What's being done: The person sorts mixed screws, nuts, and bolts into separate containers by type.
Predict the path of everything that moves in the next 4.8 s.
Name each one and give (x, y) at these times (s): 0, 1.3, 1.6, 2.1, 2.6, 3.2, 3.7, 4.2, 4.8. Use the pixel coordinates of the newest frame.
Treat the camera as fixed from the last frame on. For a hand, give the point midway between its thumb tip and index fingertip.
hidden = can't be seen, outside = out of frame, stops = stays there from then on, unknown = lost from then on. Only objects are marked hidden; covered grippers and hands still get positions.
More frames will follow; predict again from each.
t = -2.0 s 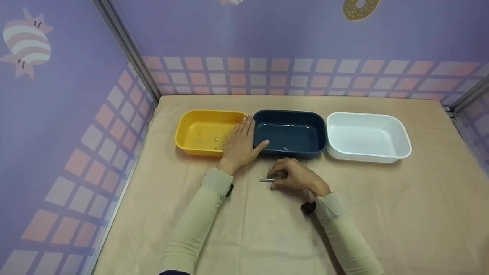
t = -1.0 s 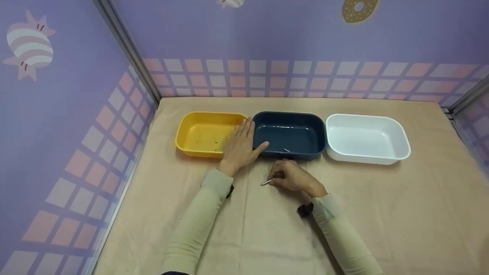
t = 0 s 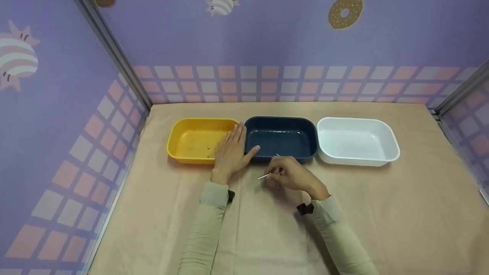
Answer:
silver bolt: (264, 176) (270, 132) (268, 130) (268, 133) (269, 138) (265, 133) stops
right hand: (264, 173) (270, 131) (268, 128) (267, 126) (269, 126) (271, 135) (274, 147) (279, 164) (274, 183)

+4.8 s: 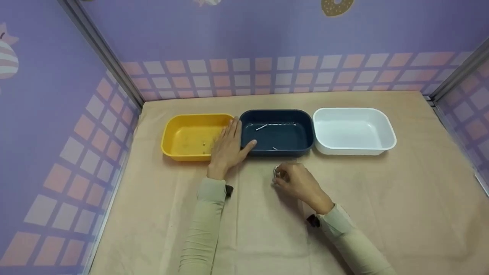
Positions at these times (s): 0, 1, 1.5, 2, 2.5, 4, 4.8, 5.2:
silver bolt: (275, 175) (271, 179) (272, 182) (272, 175) (272, 168) (272, 135) (270, 124) (269, 126)
right hand: (272, 176) (274, 178) (273, 180) (271, 173) (271, 165) (271, 134) (270, 121) (269, 123)

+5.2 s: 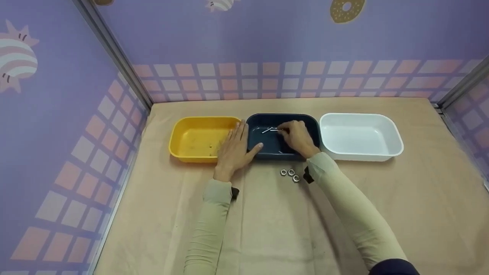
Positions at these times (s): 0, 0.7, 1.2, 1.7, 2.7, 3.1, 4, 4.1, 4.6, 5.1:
right hand: (276, 127) (278, 124) (279, 122) (297, 119) (357, 120) (366, 125) (382, 134) stops

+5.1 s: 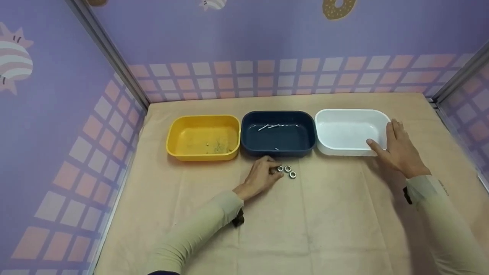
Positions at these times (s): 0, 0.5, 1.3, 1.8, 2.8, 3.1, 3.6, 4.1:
silver hex nut: (280, 169) (281, 169) (290, 158) (310, 143) (344, 115) (347, 114) (338, 122) (335, 136)
left hand: (280, 166) (281, 167) (291, 157) (310, 143) (343, 114) (347, 113) (338, 119) (334, 116)

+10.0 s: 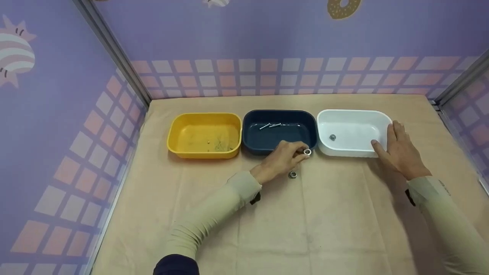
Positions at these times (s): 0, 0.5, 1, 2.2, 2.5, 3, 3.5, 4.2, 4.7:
silver hex nut: (307, 152) (326, 143) (345, 136) (341, 140) stops
left hand: (306, 151) (325, 142) (344, 134) (347, 122) (345, 120) (340, 122) (332, 128) (314, 143) (300, 158)

